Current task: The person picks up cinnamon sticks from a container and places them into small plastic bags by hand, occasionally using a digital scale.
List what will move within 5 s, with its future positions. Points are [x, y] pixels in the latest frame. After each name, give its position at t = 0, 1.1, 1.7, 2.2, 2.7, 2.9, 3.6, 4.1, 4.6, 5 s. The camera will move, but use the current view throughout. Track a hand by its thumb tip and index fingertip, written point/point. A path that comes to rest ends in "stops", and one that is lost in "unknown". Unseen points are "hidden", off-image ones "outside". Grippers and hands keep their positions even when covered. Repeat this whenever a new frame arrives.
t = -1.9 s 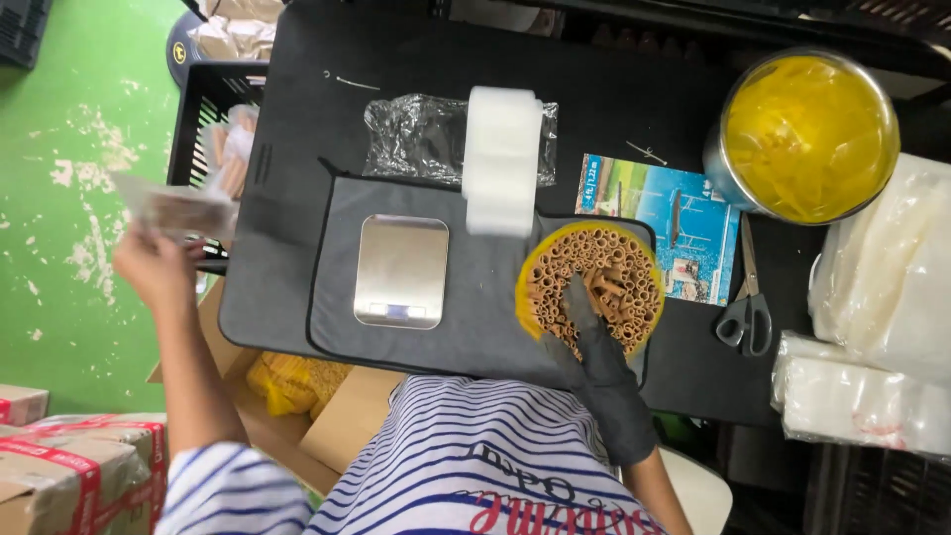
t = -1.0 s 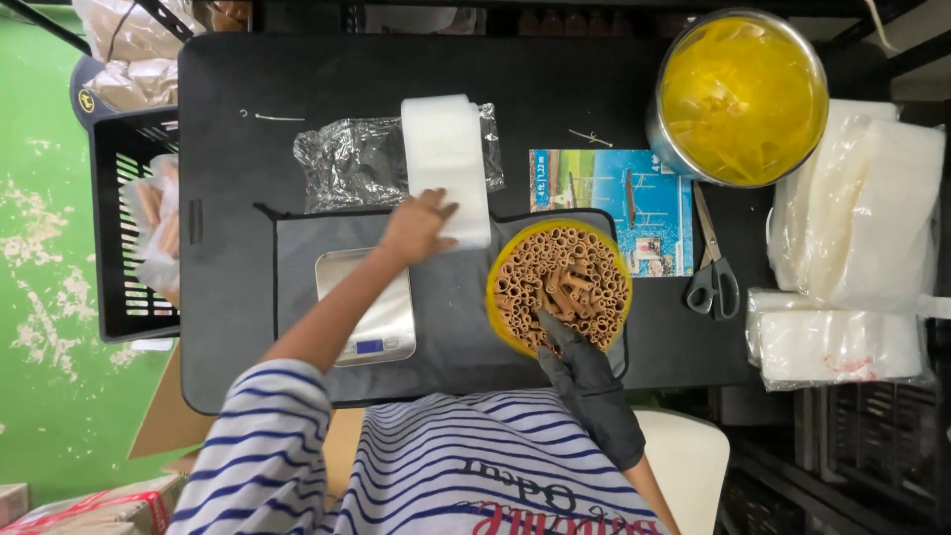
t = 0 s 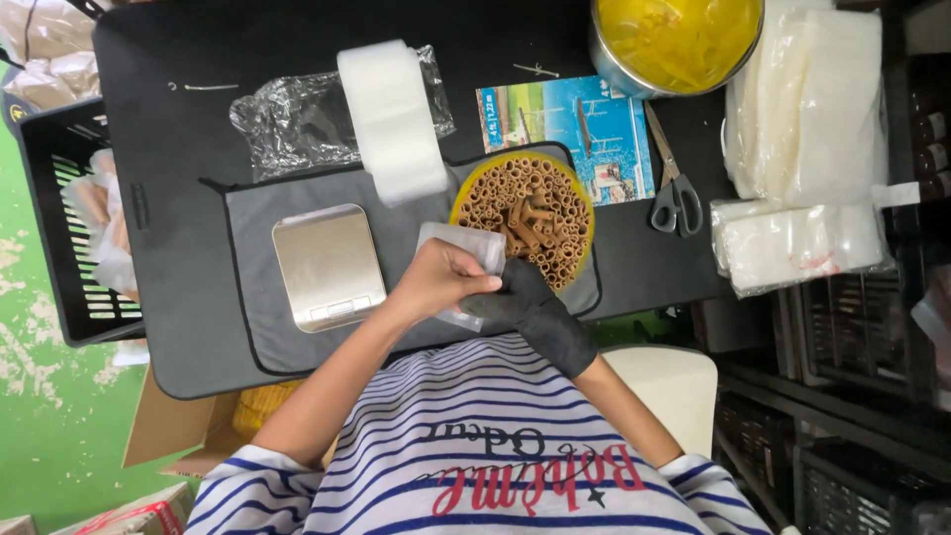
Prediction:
small clear zip pouch: [464, 265] [428, 239] [422, 259] [480, 245] [481, 256] [483, 269] [459, 292] [444, 292] [433, 284] [441, 279]
pair of cinnamon sticks: hidden hidden hidden hidden hidden hidden hidden hidden [548, 238] [475, 284]
left hand: [497, 281]/[489, 285] [450, 257]/[433, 278] [475, 292]/[469, 306] [418, 225]/[402, 204] [419, 234]/[416, 240] [412, 254]/[408, 253] [475, 319]/[449, 264] [483, 311]/[435, 255] [458, 302]/[447, 249] [463, 304]/[448, 240]
right hand: [454, 290]/[455, 281] [479, 271]/[469, 255] [483, 276]/[492, 272] [514, 286]/[520, 277] [496, 290]/[502, 274] [511, 289]/[516, 270] [530, 239]/[554, 253] [510, 239]/[524, 220] [564, 242]/[566, 236] [481, 273]/[483, 257]

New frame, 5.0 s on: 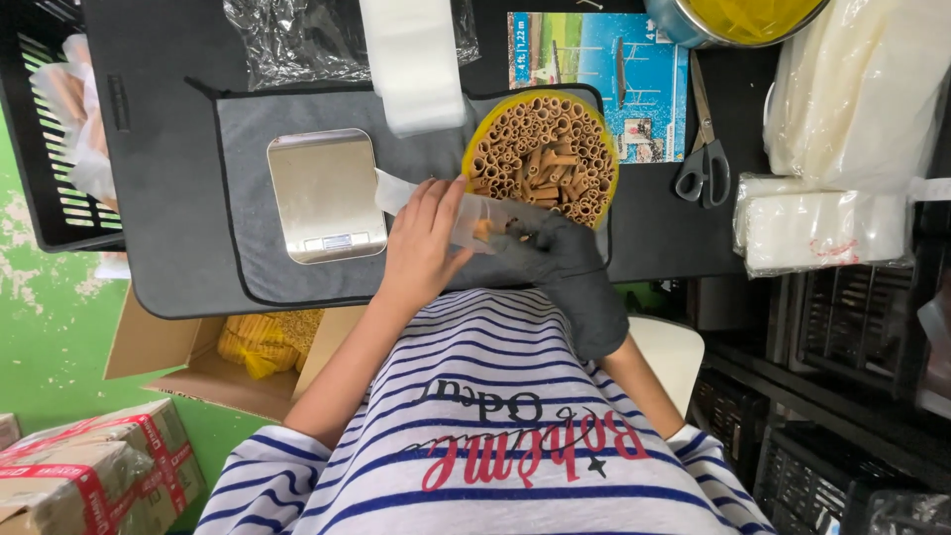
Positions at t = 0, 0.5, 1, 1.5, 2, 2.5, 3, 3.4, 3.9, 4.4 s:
small clear zip pouch: [458, 215] [436, 219] [436, 219] [441, 220] [441, 214] [409, 213] [451, 219] [445, 234] [437, 234] [445, 233]
small bunch of cinnamon sticks: hidden hidden hidden [583, 190] [512, 227] [382, 211] hidden hidden hidden hidden
cinnamon stick: hidden hidden hidden [583, 167] [583, 163] [583, 163] [583, 163] [536, 223] hidden hidden
left hand: [468, 251]/[462, 178] [457, 247]/[435, 178] [456, 250]/[434, 177] [459, 254]/[441, 178] [459, 247]/[459, 178] [463, 236]/[479, 190] [478, 253]/[438, 172] [466, 265]/[438, 203] [460, 271]/[444, 207] [463, 268]/[429, 197]
right hand: [495, 218]/[499, 201] [500, 203]/[516, 183] [525, 168]/[534, 150] [598, 195]/[595, 175] [533, 223]/[534, 199] [489, 222]/[477, 210] [585, 172]/[596, 153] [566, 236]/[565, 213] [457, 262]/[444, 240] [519, 198]/[522, 180]

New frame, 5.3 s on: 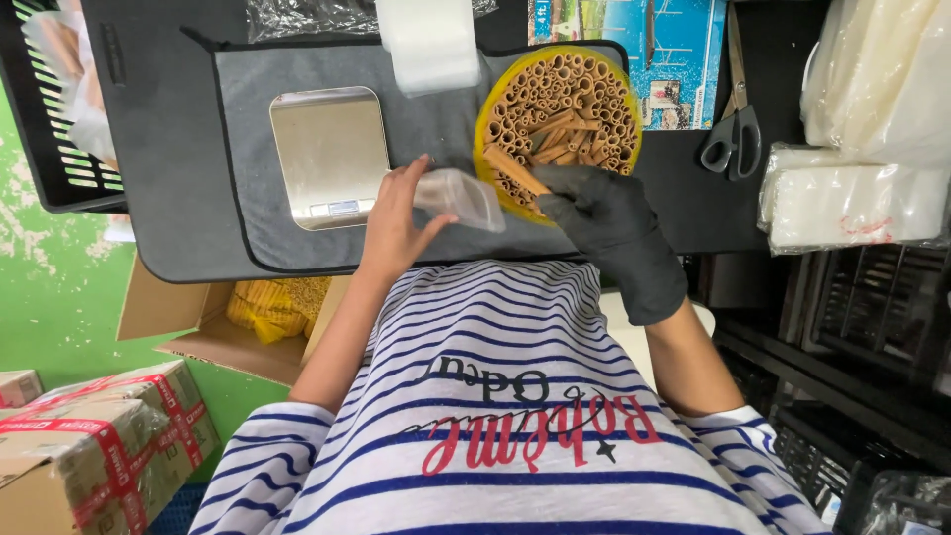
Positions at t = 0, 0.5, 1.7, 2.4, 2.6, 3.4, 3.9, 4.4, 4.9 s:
cinnamon stick: [517, 172] [515, 193] hidden hidden hidden hidden hidden hidden hidden
left hand: [454, 214]/[433, 161] [445, 205]/[433, 176] [471, 211]/[435, 171] [477, 229]/[454, 176] [467, 223]/[441, 171] [466, 223]/[437, 176] stops
right hand: [538, 197]/[540, 155] [538, 199]/[539, 180] [563, 128]/[583, 120] [487, 226]/[497, 210] [455, 207]/[471, 179] [555, 126]/[569, 112] [571, 100]/[586, 124] [551, 212]/[545, 185] [445, 230]/[458, 198]

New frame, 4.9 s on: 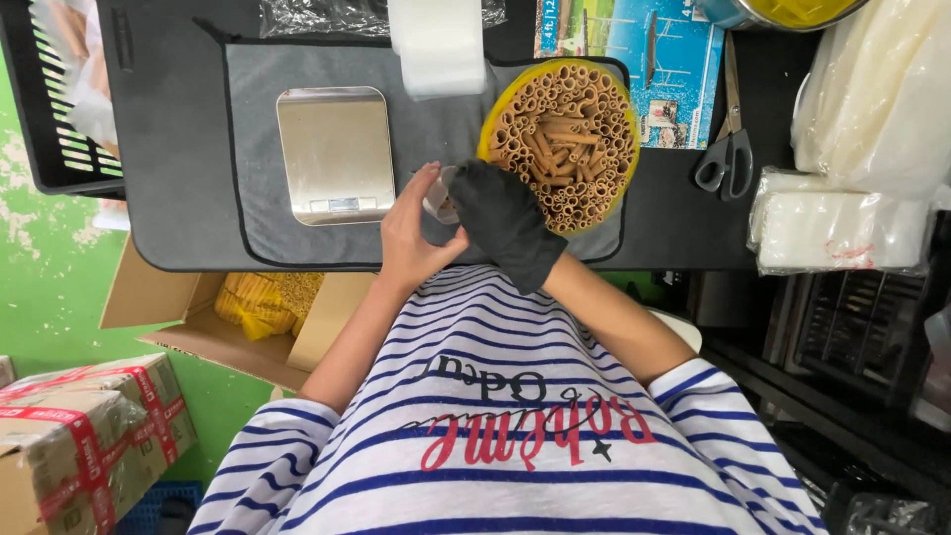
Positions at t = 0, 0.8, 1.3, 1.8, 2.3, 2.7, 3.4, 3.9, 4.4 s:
small clear zip pouch: [443, 196] [436, 188] [306, 155] [307, 154] [315, 146] [475, 190] [473, 186] [490, 194] [488, 190]
pair of cinnamon sticks: hidden hidden hidden hidden [589, 140] [600, 153] [489, 186] [529, 191] [497, 187]
left hand: [467, 222]/[439, 170] [455, 217]/[408, 160] [365, 169]/[228, 145] [339, 167]/[181, 152] [374, 155]/[254, 125] [482, 218]/[460, 152] [486, 219]/[459, 150] [457, 182]/[421, 165] [414, 167]/[418, 146]
right hand: [448, 227]/[462, 196] [467, 155]/[451, 147] [542, 170]/[556, 160] [538, 158]/[552, 164] [600, 149]/[612, 135] [603, 164]/[615, 175] [493, 199]/[511, 185] [544, 189]/[547, 178] [554, 193]/[561, 197]

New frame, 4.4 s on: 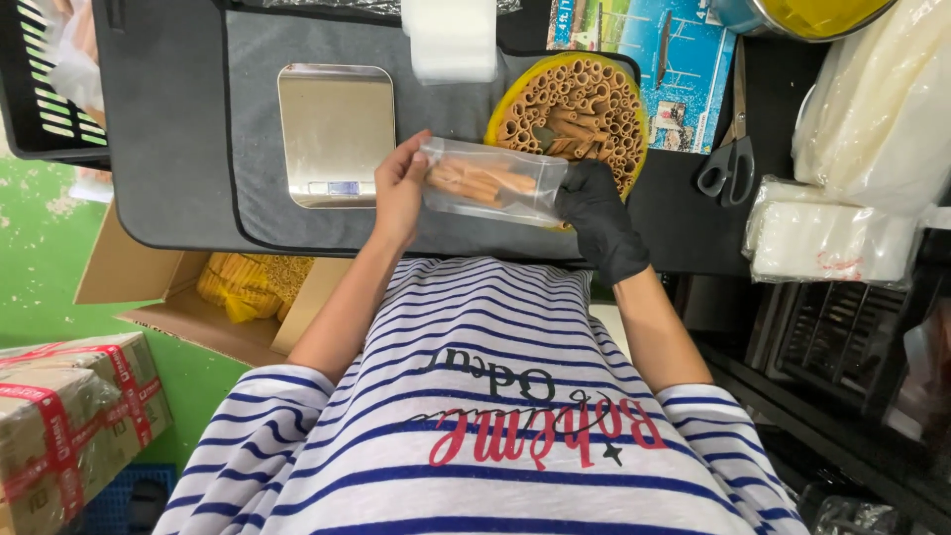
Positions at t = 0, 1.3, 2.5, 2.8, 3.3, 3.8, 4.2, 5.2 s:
small clear zip pouch: [492, 181] [344, 134] [301, 119] [316, 115] [488, 185] [505, 202] [493, 203] [390, 138]
thin cinnamon stick: hidden hidden [601, 131] [596, 148] [535, 187] [513, 201] hidden hidden
left hand: [418, 153]/[424, 131] [397, 161]/[305, 109] [339, 162]/[207, 85] [349, 153]/[306, 77] [462, 217]/[461, 168] [481, 217]/[487, 187] [476, 227]/[489, 185] [390, 171]/[375, 124]
right hand: [557, 188]/[563, 192] [600, 104]/[609, 121] [632, 134]/[633, 121] [648, 153]/[667, 154] [555, 182]/[556, 165] [543, 185]/[551, 199] [523, 202]/[525, 194] [595, 140]/[583, 131]

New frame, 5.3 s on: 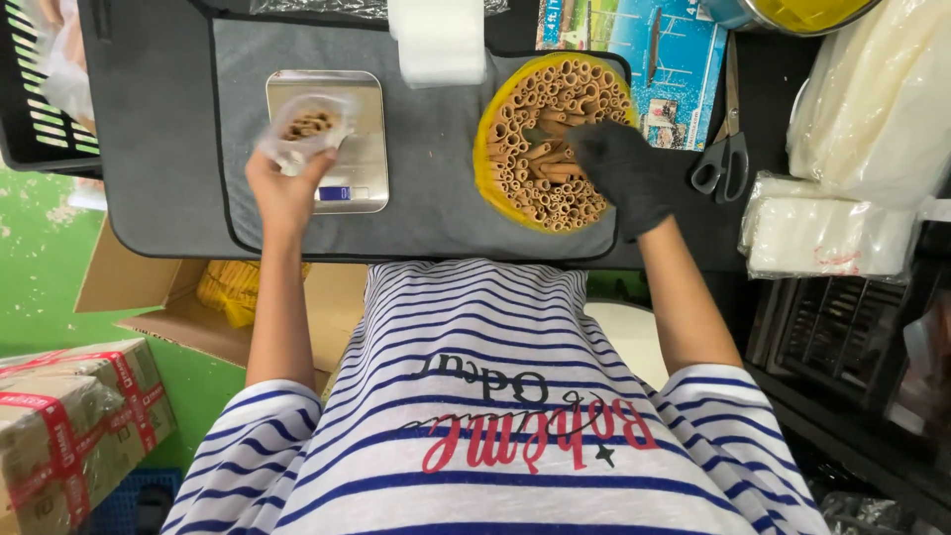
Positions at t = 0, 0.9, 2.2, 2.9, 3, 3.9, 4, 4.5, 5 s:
small clear zip pouch: [308, 129] [300, 134] [300, 134] [302, 132] [300, 133] [478, 191] [482, 185] [498, 185] [496, 183]
thin cinnamon stick: hidden hidden hidden [611, 179] [616, 176] [505, 192] [513, 183] [529, 172] hidden
left hand: [345, 157]/[309, 122] [304, 185]/[217, 142] [320, 184]/[243, 131] [344, 168]/[278, 121] [341, 172]/[278, 128] [463, 218]/[463, 173] [465, 217]/[461, 171] [479, 209]/[474, 167] [483, 209]/[477, 169]
right hand: [565, 148]/[567, 139] [537, 129]/[554, 132] [522, 155]/[538, 154] [641, 173]/[622, 171] [630, 177]/[635, 169] [518, 192]/[528, 186] [512, 188]/[532, 195] [515, 182]/[529, 171] [524, 177]/[527, 159]

